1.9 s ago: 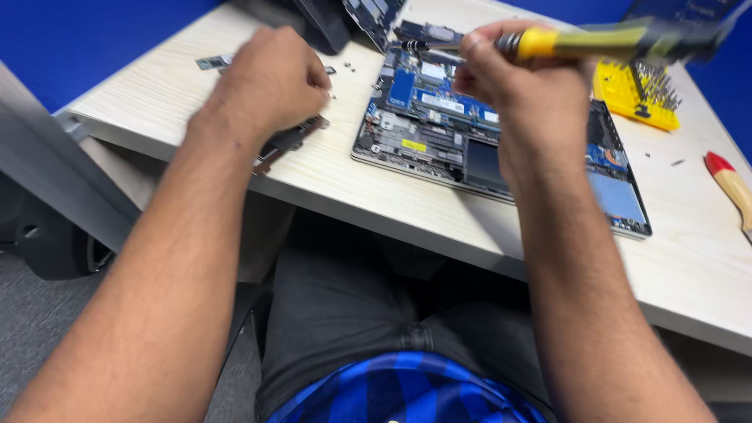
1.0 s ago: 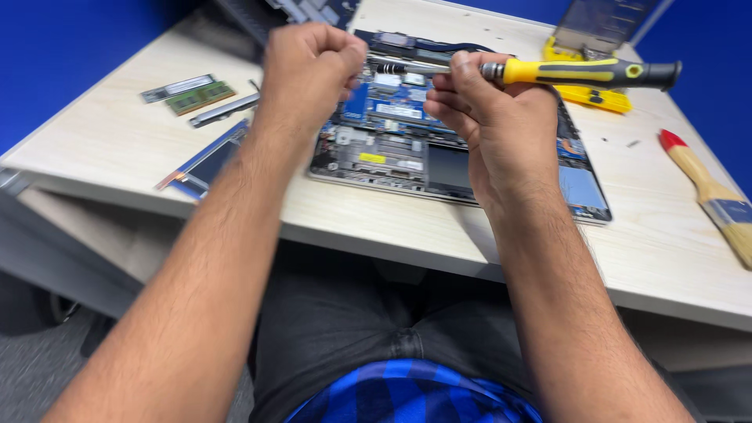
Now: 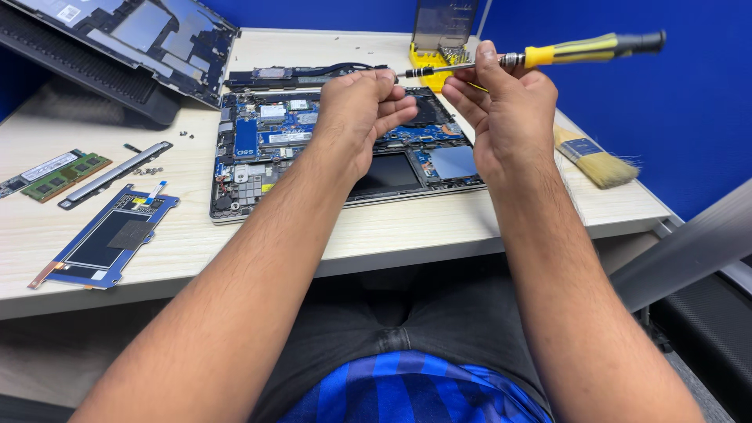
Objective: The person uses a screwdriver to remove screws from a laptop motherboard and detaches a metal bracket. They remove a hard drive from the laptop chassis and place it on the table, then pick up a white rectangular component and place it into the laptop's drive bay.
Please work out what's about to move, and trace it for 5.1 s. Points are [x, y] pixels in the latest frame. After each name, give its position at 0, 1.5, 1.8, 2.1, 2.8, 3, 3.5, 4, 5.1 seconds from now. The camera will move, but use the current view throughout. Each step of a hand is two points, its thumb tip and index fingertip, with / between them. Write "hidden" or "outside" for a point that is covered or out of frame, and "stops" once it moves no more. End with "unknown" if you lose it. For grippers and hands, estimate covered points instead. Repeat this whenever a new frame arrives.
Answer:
yellow and black screwdriver: [535, 56] [495, 16] [491, 19] [489, 22] [484, 20] [482, 20] [470, 17] [483, 22] [476, 20]
left hand: [386, 78]/[395, 81] [456, 94]/[453, 88] [454, 99]/[452, 93] [454, 99]/[450, 93] [452, 101]/[448, 96] [461, 101]/[452, 96] stops
right hand: [489, 42]/[477, 65] [471, 33]/[474, 50] [469, 37]/[472, 54] [466, 38]/[471, 53] [461, 43]/[469, 58] [457, 44]/[469, 58] [454, 59]/[449, 50] [455, 61]/[454, 49] [454, 61]/[459, 55]

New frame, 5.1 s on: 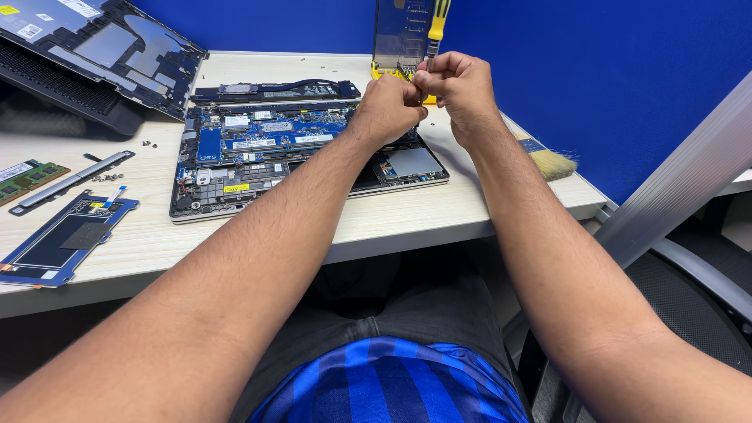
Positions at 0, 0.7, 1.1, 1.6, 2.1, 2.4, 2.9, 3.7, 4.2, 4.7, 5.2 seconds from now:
yellow and black screwdriver: [435, 38] [434, 36] [430, 35] [455, 28] [459, 114] [463, 131] [461, 135] [458, 142] stops
silver-white touchpad with blue circuit back: [65, 237] [65, 237] [65, 237] [65, 237] [65, 237] [65, 237] [65, 237] outside outside outside [20, 144]
left hand: [425, 114]/[421, 110] [420, 118]/[422, 115] [426, 120]/[415, 114] [424, 95]/[408, 79] [384, 95]/[375, 94] [353, 103]/[343, 105] [115, 182]/[62, 156] outside outside outside outside
right hand: [419, 76]/[423, 71] [412, 76]/[426, 79] [411, 76]/[424, 79] [431, 54]/[445, 61] [465, 130]/[480, 127] [457, 141]/[480, 138] [363, 82]/[379, 80] [120, 167]/[150, 160] [113, 176]/[140, 167] [128, 174]/[159, 167] [153, 135]/[155, 124]

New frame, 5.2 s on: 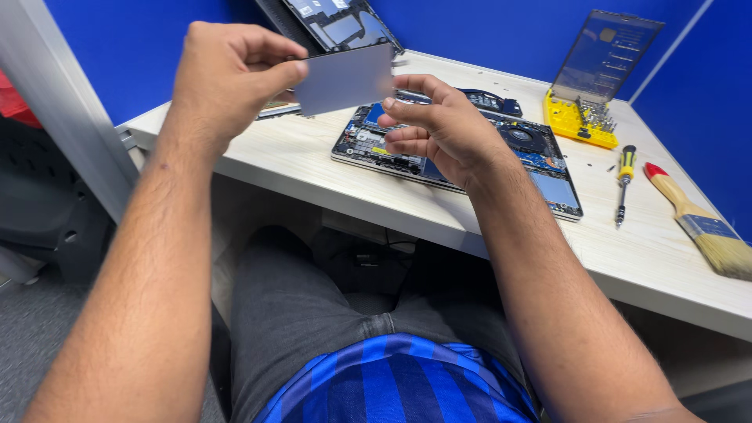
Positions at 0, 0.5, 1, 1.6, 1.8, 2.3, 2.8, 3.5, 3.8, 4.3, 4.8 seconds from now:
silver-white touchpad with blue circuit back: [344, 79] [443, 82] [487, 86] [506, 86] [499, 94] [471, 88] [437, 84] [422, 81] [429, 83] [456, 79] [520, 127]
left hand: [303, 65]/[302, 53] [398, 74]/[400, 59] [453, 88]/[443, 59] [446, 59]/[480, 74] [448, 78]/[476, 89] [423, 66]/[460, 77] [388, 72]/[416, 72] [375, 67]/[397, 71] [381, 67]/[402, 71] [431, 77]/[440, 57] [497, 142]/[523, 122]
right hand: [391, 98]/[390, 93] [485, 94]/[477, 100] [512, 98]/[510, 110] [546, 92]/[534, 104] [533, 99]/[534, 107] [446, 122]/[454, 94] [421, 110]/[443, 79] [409, 101]/[428, 77] [420, 102]/[436, 85] [533, 70]/[526, 97] [548, 118]/[539, 126]

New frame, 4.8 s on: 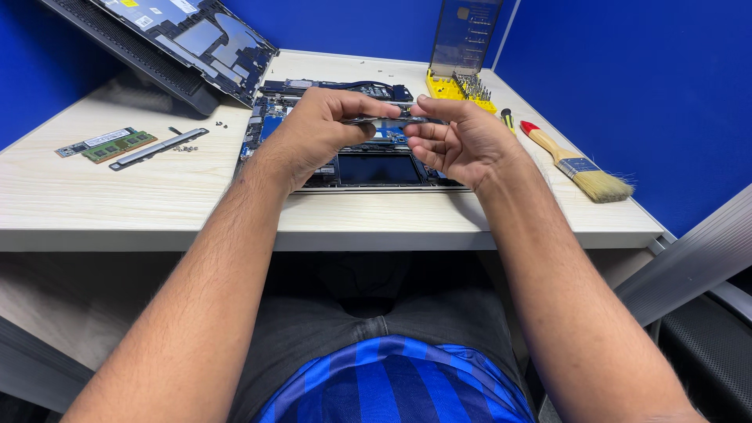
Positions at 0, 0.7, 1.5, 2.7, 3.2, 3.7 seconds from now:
silver-white touchpad with blue circuit back: [391, 120] [398, 122] [390, 128] [380, 169] stops
left hand: [377, 137]/[397, 112] [391, 131]/[375, 78] [378, 159]/[374, 93] [364, 189]/[370, 135] stops
right hand: [420, 103]/[415, 111] [433, 117]/[436, 113] [434, 113]/[443, 110] [453, 145]/[452, 143] stops

